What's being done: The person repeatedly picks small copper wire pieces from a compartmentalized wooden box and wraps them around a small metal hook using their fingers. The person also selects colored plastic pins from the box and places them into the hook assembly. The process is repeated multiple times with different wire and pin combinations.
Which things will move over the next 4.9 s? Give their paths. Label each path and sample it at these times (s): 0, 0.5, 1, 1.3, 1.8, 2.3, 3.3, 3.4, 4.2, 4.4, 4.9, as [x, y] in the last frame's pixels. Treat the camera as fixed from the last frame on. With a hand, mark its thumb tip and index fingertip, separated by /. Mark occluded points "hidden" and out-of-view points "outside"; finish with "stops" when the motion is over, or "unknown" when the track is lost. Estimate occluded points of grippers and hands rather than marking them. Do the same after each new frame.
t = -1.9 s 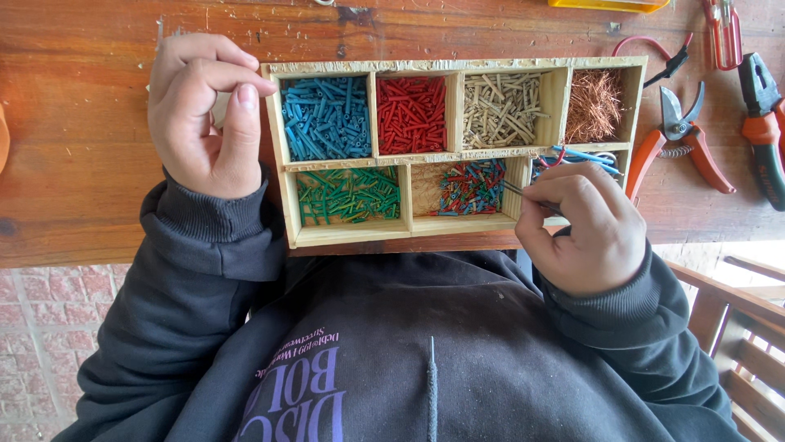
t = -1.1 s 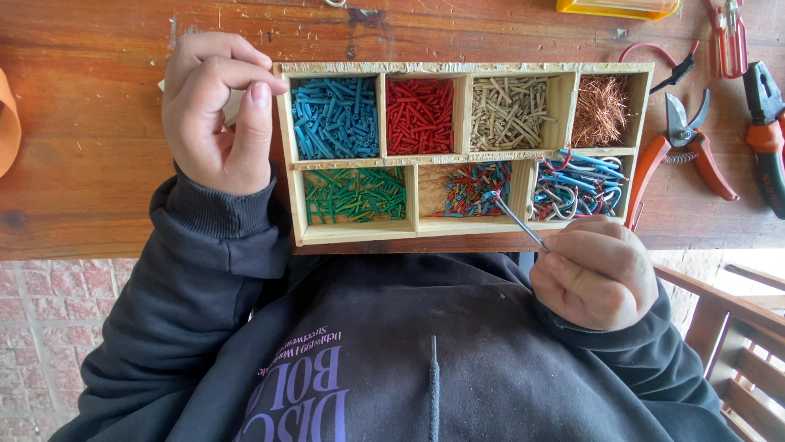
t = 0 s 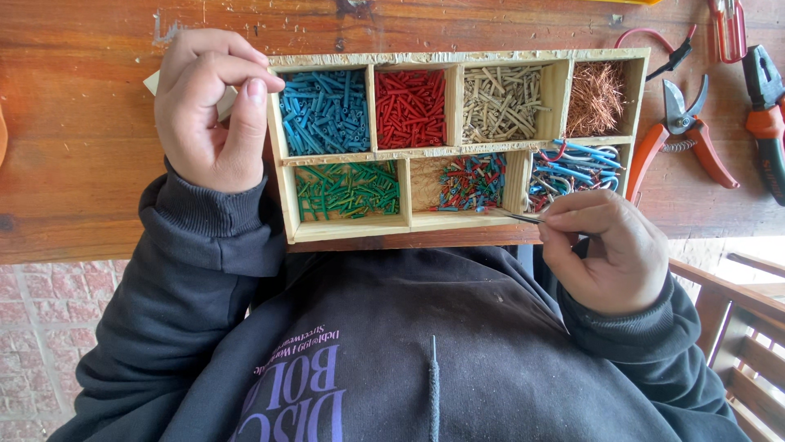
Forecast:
metal tweezers: [542, 222] [551, 221] [535, 215] [544, 211] [530, 197] [531, 198] [565, 209] [571, 212] [548, 220] [545, 218] [558, 200]
small red wire piece: hidden hidden hidden hidden hidden hidden [522, 197] [511, 196] [510, 198] [502, 202] [506, 174]
small white wire piece: hidden hidden hidden hidden hidden hidden hidden [523, 197] [507, 205] [505, 203] hidden
left hand: [252, 75]/[275, 85] [253, 75]/[277, 89] [257, 77]/[282, 87] [258, 75]/[281, 88] [259, 75]/[284, 88] [260, 75]/[282, 88] [256, 91]/[276, 99] [286, 117]/[296, 115] [511, 199]/[512, 190] [511, 193]/[510, 192] [463, 177]/[475, 184]
right hand: [547, 218]/[556, 221] [559, 220]/[577, 226] [541, 215]/[550, 218] [547, 207]/[554, 210] [542, 199]/[538, 206] [540, 199]/[545, 210] [576, 205]/[594, 224] [579, 211]/[601, 231] [564, 222]/[582, 219] [563, 223]/[583, 219] [575, 204]/[598, 209]

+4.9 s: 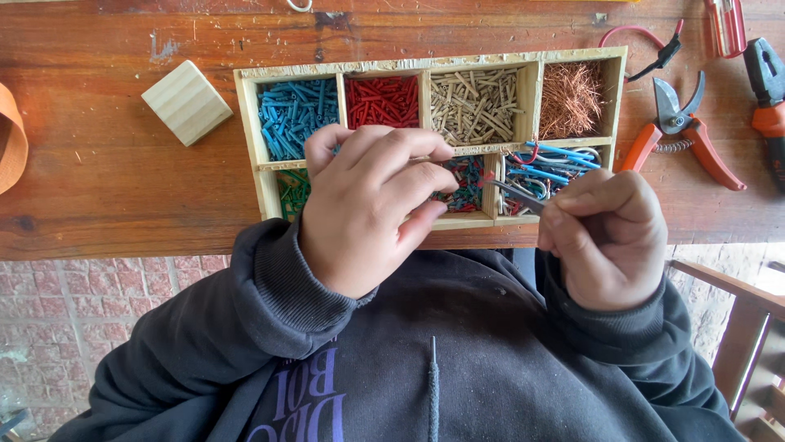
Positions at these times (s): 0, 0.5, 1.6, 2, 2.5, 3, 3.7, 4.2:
metal tweezers: [536, 205] [464, 164] [486, 187] [493, 195] [532, 214] [503, 264] [540, 255] [538, 251]
short red wire with copper core: hidden hidden hidden [453, 193] [508, 191] [463, 223] hidden hidden
left hand: [436, 182]/[444, 190] [348, 173]/[332, 179] [220, 109]/[249, 107] [226, 105]/[253, 106] [221, 107]/[249, 108] [429, 241]/[446, 210] [487, 221]/[479, 221] [494, 212]/[484, 221]
right hand: [554, 209]/[576, 214] [487, 175]/[479, 181] [476, 177]/[461, 177] [505, 191]/[498, 188] [544, 230]/[539, 214] [516, 268]/[499, 270] [543, 267]/[531, 234] [557, 245]/[555, 242]

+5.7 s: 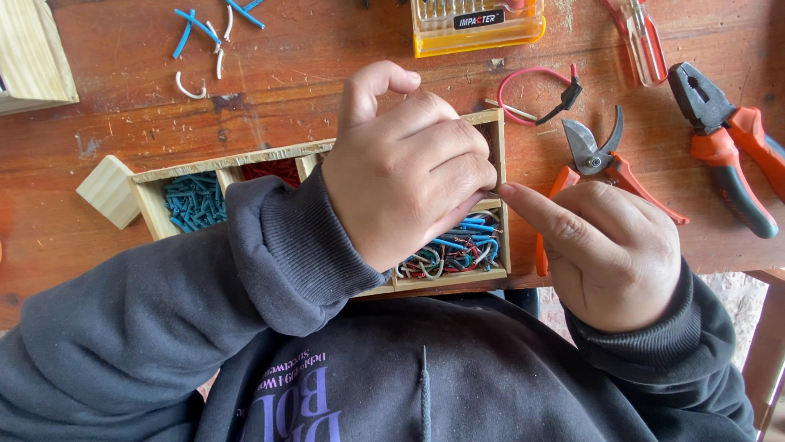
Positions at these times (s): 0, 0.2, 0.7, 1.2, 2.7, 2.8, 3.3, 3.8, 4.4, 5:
metal tweezers: hidden hidden hidden [533, 199] [514, 206] [511, 213] [506, 235] [414, 259] [395, 252] [377, 245]
left hand: [495, 161]/[486, 177] [494, 148]/[483, 178] [477, 134]/[472, 180] [479, 159]/[482, 163] [480, 183]/[468, 186] [470, 182]/[460, 199] [372, 179]/[374, 194] [276, 191]/[260, 205] [137, 155]/[140, 170] [160, 151]/[155, 167]
right hand: [575, 206]/[510, 185] [559, 205]/[511, 184] [525, 217]/[505, 184] [543, 201]/[525, 174] [533, 209]/[513, 183] [528, 218]/[512, 191] [512, 228]/[502, 207] [428, 260]/[410, 247] [378, 249]/[383, 246] [389, 246]/[387, 250]

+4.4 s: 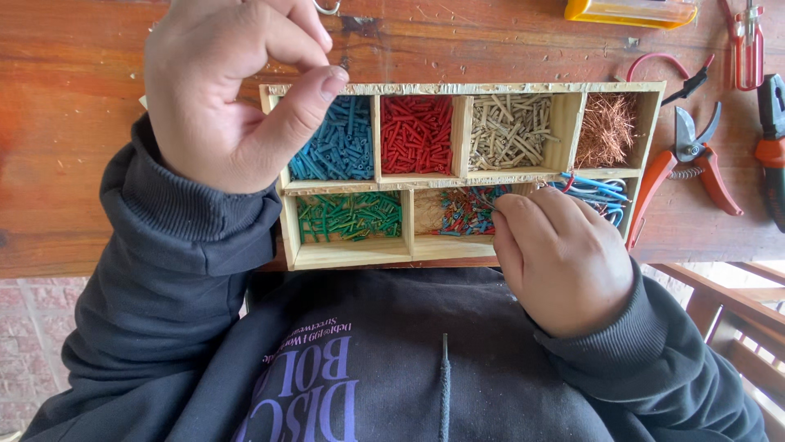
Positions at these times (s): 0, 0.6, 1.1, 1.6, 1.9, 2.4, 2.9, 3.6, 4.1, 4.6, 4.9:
metal tweezers: [526, 216] [503, 208] [528, 239] [562, 252] [552, 240] [479, 181] [508, 215] [484, 202] [513, 254] [529, 206] [526, 227]
small red wire piece: hidden [474, 193] [488, 230] [545, 241] [533, 206] [429, 158] hidden hidden hidden hidden hidden
small cream wire piece: hidden hidden hidden hidden hidden hidden hidden hidden [486, 256] [496, 175] [500, 177]
left hand: [337, 57]/[315, 80] [341, 62]/[320, 81] [450, 203]/[448, 208] [462, 214]/[452, 200] [344, 103]/[345, 112] [260, 31]/[274, 41] [262, 26]/[278, 45] [273, 28]/[284, 40] [278, 31]/[286, 38] [282, 37]/[291, 44] [284, 38]/[293, 45]
right hand: [499, 213]/[500, 211] [520, 210]/[516, 213] [541, 240]/[541, 233] [579, 260]/[569, 249] [565, 257]/[545, 256] [481, 192]/[483, 174] [533, 218]/[519, 206] [493, 208]/[491, 206] [528, 242]/[523, 244] [540, 202]/[528, 199] [520, 213]/[514, 218]

